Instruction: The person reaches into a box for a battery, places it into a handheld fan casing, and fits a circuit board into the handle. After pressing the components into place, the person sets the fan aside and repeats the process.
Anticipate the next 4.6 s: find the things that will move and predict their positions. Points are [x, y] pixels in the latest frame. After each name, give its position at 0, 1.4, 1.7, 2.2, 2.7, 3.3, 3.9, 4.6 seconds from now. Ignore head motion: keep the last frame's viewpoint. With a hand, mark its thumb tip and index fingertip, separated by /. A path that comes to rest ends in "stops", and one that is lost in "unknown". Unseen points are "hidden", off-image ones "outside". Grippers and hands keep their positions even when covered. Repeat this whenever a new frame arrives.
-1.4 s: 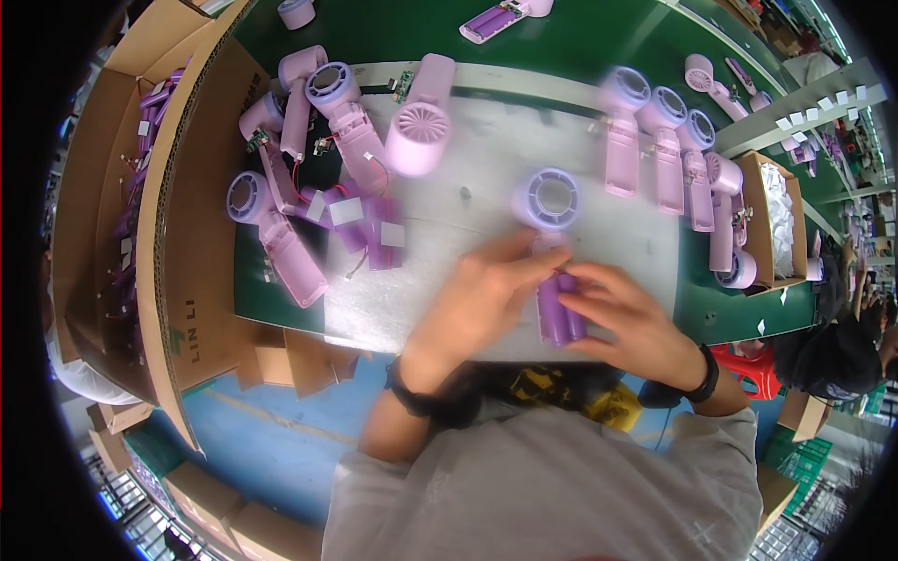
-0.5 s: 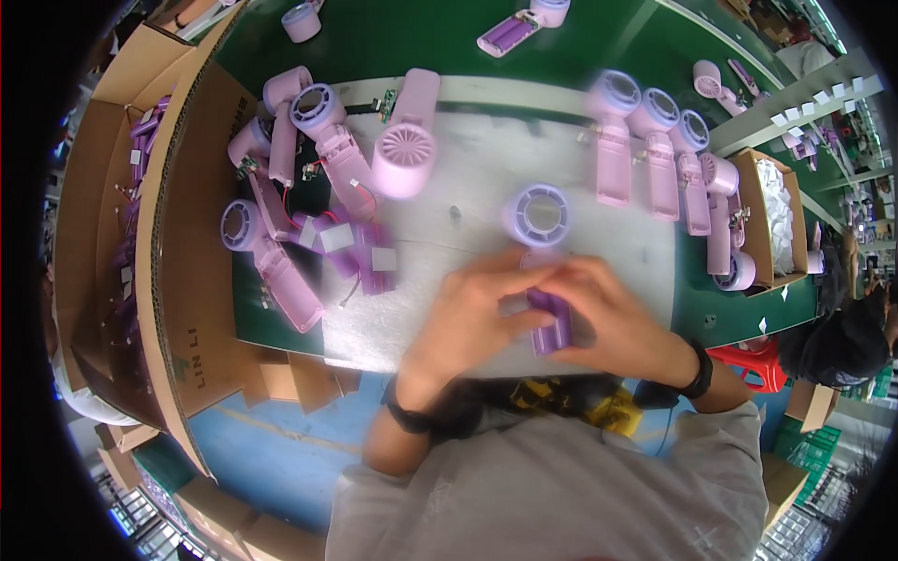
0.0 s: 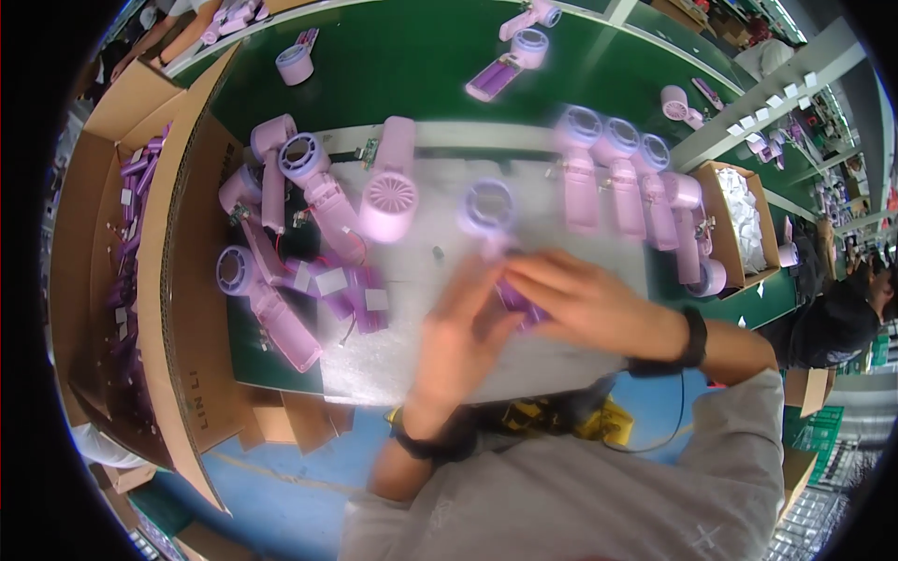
pink handheld fan casing: [501, 258] [593, 77] stops
purple battery pack: [519, 299] hidden [594, 92] stops
pink handheld fan casing: [683, 111] [455, 164] [435, 166] stops
pink handheld fan casing: [530, 18] [530, 18] [530, 18] [530, 18] [575, 21] [522, 266] [520, 308] [520, 308]
purple battery pack: [368, 299] [368, 299] [368, 299] [368, 299] [368, 299] [374, 298] [583, 308] [547, 306]
small green circuit board: hidden hidden hidden hidden hidden [499, 288] [492, 301] [482, 316]
left hand: [513, 323]/[509, 270] [525, 319]/[526, 297] [530, 324]/[532, 302] [532, 323]/[533, 303] [538, 305]/[538, 290] [348, 246]/[320, 206] [543, 330]/[552, 303] [493, 326]/[492, 300]
right hand: [539, 330]/[510, 271] [476, 120]/[469, 122] [440, 122]/[434, 130] [524, 45]/[518, 37] [610, 24]/[604, 22] [563, 334]/[538, 313] [531, 303]/[535, 266] [526, 306]/[540, 297]

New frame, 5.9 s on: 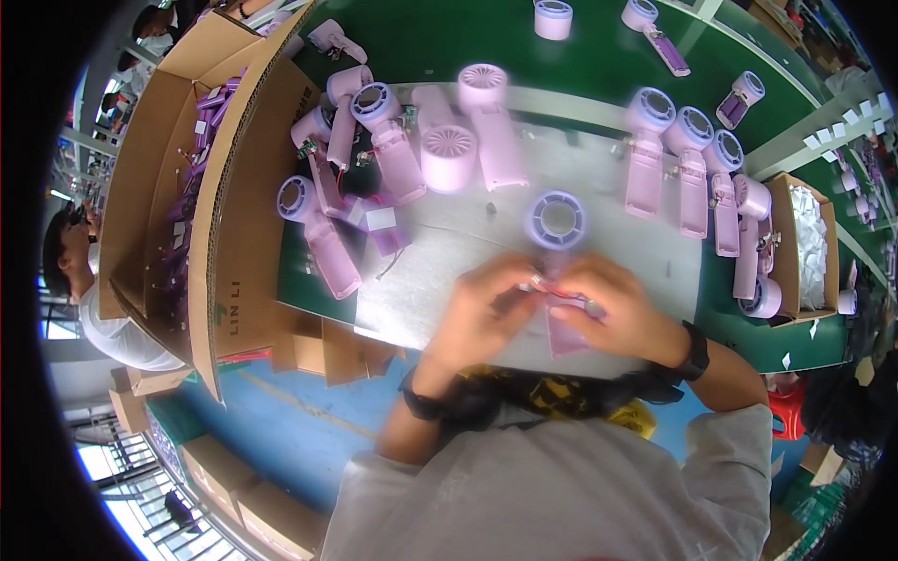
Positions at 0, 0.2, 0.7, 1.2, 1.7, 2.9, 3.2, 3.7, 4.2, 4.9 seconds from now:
purple battery pack: [579, 303] [592, 301] [592, 301] [592, 307] hidden [587, 307] [589, 304] [608, 302] [605, 308] [622, 312]
small green circuit board: [533, 283] [526, 291] [534, 287] [530, 293] [538, 296] [559, 292] [559, 289] [560, 291] [558, 291] [566, 280]
left hand: [529, 303]/[543, 285] [530, 309]/[537, 289] [536, 308]/[544, 291] [525, 317]/[530, 282] [529, 312]/[541, 279] [532, 311]/[546, 288] [531, 309]/[546, 288] [542, 312]/[560, 268] [537, 304]/[556, 268] [546, 301]/[571, 283]
right hand: [551, 310]/[560, 294] [559, 312]/[560, 296] [556, 312]/[552, 296] [555, 311]/[554, 301] [560, 306]/[559, 295] [561, 308]/[549, 273] [558, 303]/[550, 270] [573, 298]/[568, 278] [570, 299]/[566, 281] [605, 329]/[593, 290]

